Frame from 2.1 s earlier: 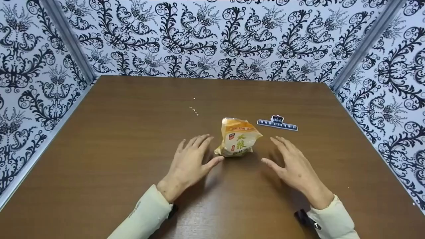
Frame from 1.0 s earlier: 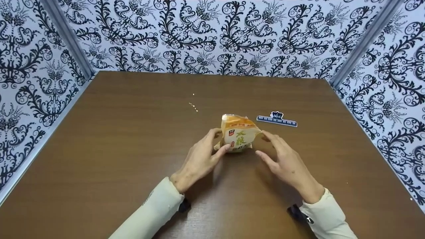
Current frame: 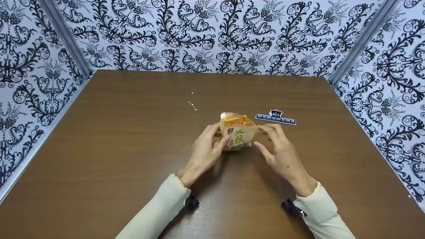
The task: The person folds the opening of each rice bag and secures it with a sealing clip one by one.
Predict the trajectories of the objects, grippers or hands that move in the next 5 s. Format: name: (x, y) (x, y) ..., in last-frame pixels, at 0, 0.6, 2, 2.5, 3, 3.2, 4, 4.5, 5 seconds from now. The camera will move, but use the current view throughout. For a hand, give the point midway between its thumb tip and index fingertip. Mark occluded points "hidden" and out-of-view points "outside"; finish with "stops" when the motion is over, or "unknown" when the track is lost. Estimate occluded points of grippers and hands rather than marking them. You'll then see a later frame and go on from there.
left hand: (229, 132) (233, 130) (242, 125) (243, 124) (242, 123) (242, 123) (244, 123) stops

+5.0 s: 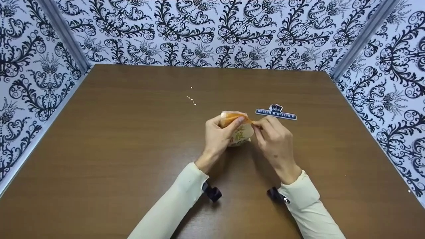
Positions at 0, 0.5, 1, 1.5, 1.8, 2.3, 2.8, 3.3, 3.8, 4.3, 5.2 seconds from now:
right hand: (255, 126) (256, 129) (257, 131) (257, 130) (254, 125) (253, 121) (250, 120) (248, 121) stops

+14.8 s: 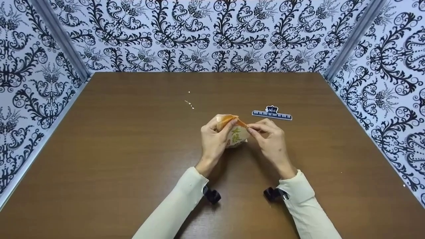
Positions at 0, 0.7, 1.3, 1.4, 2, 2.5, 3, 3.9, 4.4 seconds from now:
right hand: (248, 129) (250, 130) (251, 131) (251, 131) (252, 131) (253, 133) (252, 132) (260, 127) (270, 121)

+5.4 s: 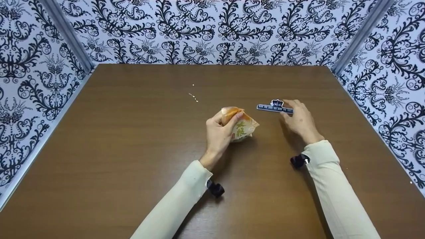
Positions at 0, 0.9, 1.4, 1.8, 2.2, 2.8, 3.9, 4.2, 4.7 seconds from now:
blue piano-pattern sealing clip: (277, 108) (276, 107) (276, 107) (275, 107) (275, 107) (276, 111) (274, 115) stops
right hand: (284, 108) (279, 110) (279, 111) (281, 107) (279, 106) (281, 109) (279, 109) (277, 112) (276, 114)

